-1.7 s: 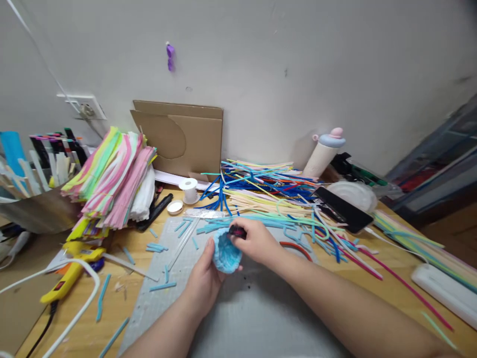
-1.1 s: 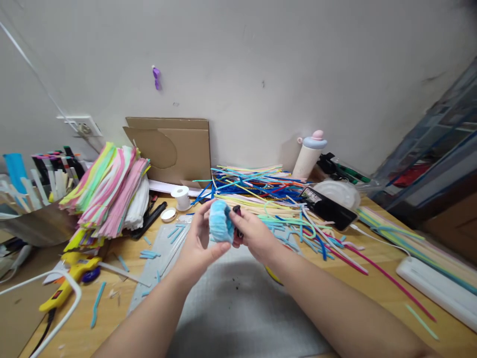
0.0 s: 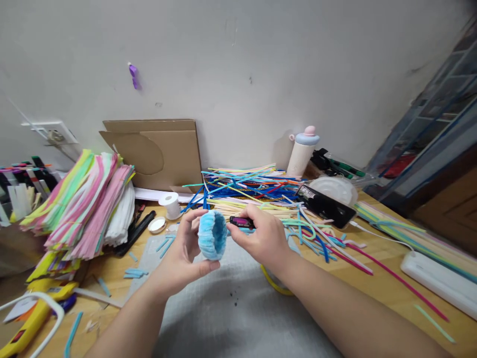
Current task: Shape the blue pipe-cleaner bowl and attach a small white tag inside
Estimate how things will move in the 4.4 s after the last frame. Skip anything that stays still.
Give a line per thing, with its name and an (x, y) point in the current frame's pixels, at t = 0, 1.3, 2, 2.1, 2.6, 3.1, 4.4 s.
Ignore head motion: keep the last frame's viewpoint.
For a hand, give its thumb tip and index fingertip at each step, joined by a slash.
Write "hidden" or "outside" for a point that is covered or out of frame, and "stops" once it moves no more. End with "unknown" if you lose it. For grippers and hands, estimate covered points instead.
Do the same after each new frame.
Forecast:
blue pipe-cleaner bowl: (212, 236) (220, 245) (216, 243) (220, 244) (216, 234) (218, 231) (219, 234)
left hand: (220, 260)/(207, 214) (209, 260)/(220, 224) (195, 231)/(223, 238) (195, 227)/(225, 231) (206, 244)/(208, 211) (203, 228)/(217, 213) (212, 240)/(218, 220)
right hand: (229, 225)/(241, 225) (232, 230)/(240, 231) (226, 233)/(228, 226) (229, 229)/(233, 232) (229, 220)/(230, 224) (229, 224)/(233, 225) (231, 223)/(237, 224)

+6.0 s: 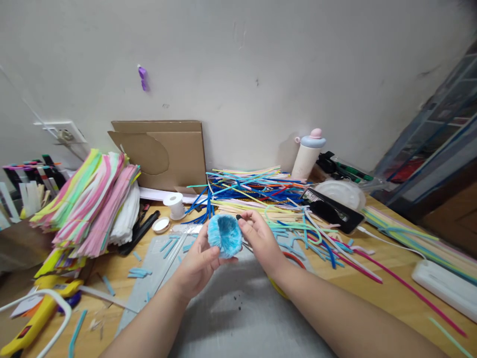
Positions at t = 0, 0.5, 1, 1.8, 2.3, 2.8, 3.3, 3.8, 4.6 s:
black and purple lighter: (240, 219) (247, 225) (247, 226) (243, 228) (244, 227) (240, 220) (243, 228) (244, 230) (247, 223)
left hand: (222, 247)/(224, 222) (218, 245)/(224, 223) (218, 247)/(225, 223) (221, 246)/(230, 229) (205, 227)/(234, 234) (215, 236)/(223, 222) (218, 240)/(227, 226) (219, 242)/(228, 225) (203, 225)/(229, 233)
right hand: (238, 221)/(239, 221) (238, 226)/(244, 225) (239, 227)/(246, 227) (237, 233)/(242, 231) (236, 230)/(238, 222) (238, 223)/(239, 224) (234, 230)/(240, 228) (235, 231)/(240, 232) (238, 216)/(238, 223)

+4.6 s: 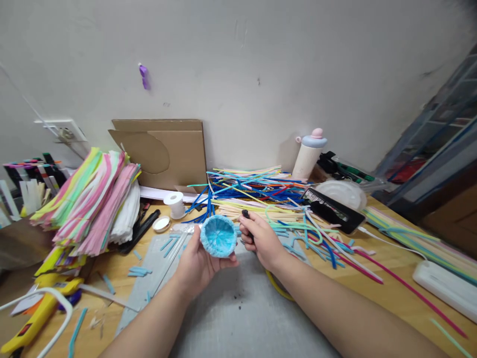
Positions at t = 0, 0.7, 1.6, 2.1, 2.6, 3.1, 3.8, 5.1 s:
blue pipe-cleaner bowl: (219, 236) (202, 229) (219, 243) (216, 240) (221, 239) (227, 244) (221, 238) (227, 249)
black and purple lighter: (247, 223) (223, 244) (228, 249) (231, 253) (231, 253) (231, 253) hidden hidden
left hand: (203, 225)/(230, 233) (192, 223)/(200, 224) (220, 238)/(220, 232) (217, 236)/(216, 231) (212, 232)/(209, 226) (229, 251)/(227, 254) (228, 250)/(223, 254) (223, 244)/(216, 256)
right hand: (238, 216)/(239, 222) (230, 251)/(221, 243) (232, 236)/(235, 244) (229, 229)/(227, 231) (231, 225)/(218, 231) (228, 239)/(227, 239) (224, 249)/(226, 251) (232, 235)/(237, 244)

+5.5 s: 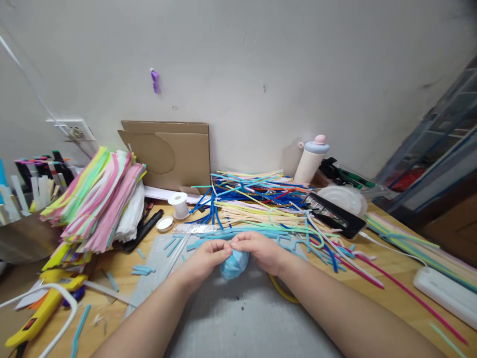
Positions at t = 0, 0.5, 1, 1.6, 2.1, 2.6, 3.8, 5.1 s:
blue pipe-cleaner bowl: (234, 262) (232, 245) (230, 245) (231, 245) (230, 247) (229, 243) stops
left hand: (235, 249)/(231, 259) (221, 231)/(232, 231) (229, 243)/(230, 229) (228, 247)/(227, 226) (228, 250)/(230, 227) (228, 245)/(226, 229) (230, 251)/(226, 221) (228, 244)/(223, 225)
right hand: (229, 244)/(233, 250) (236, 230)/(232, 223) (230, 243)/(230, 225) (230, 247)/(230, 225) (229, 251)/(232, 226) (229, 246)/(233, 221) (228, 249)/(231, 224) (230, 245)/(232, 224)

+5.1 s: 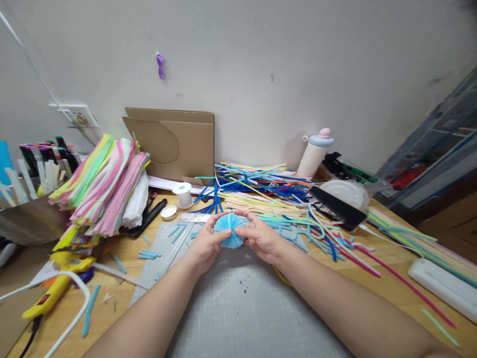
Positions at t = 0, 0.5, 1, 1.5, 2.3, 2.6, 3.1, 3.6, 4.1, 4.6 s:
blue pipe-cleaner bowl: (231, 231) (231, 231) (230, 227) (231, 229) (220, 222) (221, 223) (222, 224) (229, 228) stops
left hand: (233, 230)/(228, 214) (234, 233)/(228, 212) (232, 230)/(229, 213) (234, 234)/(227, 212) (215, 220)/(220, 206) (216, 221)/(221, 206) (218, 221)/(222, 206) (229, 229)/(228, 212) (231, 231)/(226, 213) (232, 233)/(225, 211)
right hand: (235, 231)/(236, 213) (234, 234)/(236, 215) (234, 231)/(236, 212) (235, 235)/(235, 214) (252, 228)/(258, 221) (251, 228)/(259, 221) (253, 227)/(261, 219) (237, 230)/(238, 213) (235, 231)/(239, 212) (236, 232)/(238, 215)

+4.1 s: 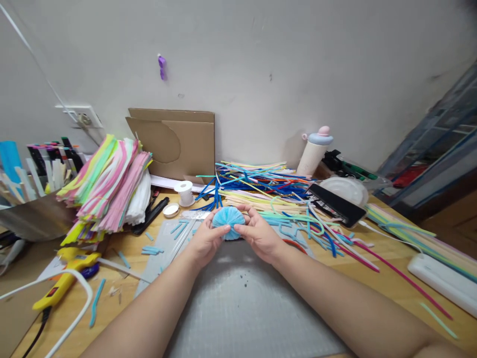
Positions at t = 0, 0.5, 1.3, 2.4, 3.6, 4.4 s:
blue pipe-cleaner bowl: (228, 223) (229, 225) (229, 223) (230, 226) (233, 234) (231, 224)
right hand: (235, 226)/(239, 208) (236, 227)/(238, 211) (235, 226)/(238, 209) (234, 226)/(238, 210) (232, 231)/(232, 217) (235, 224)/(238, 209)

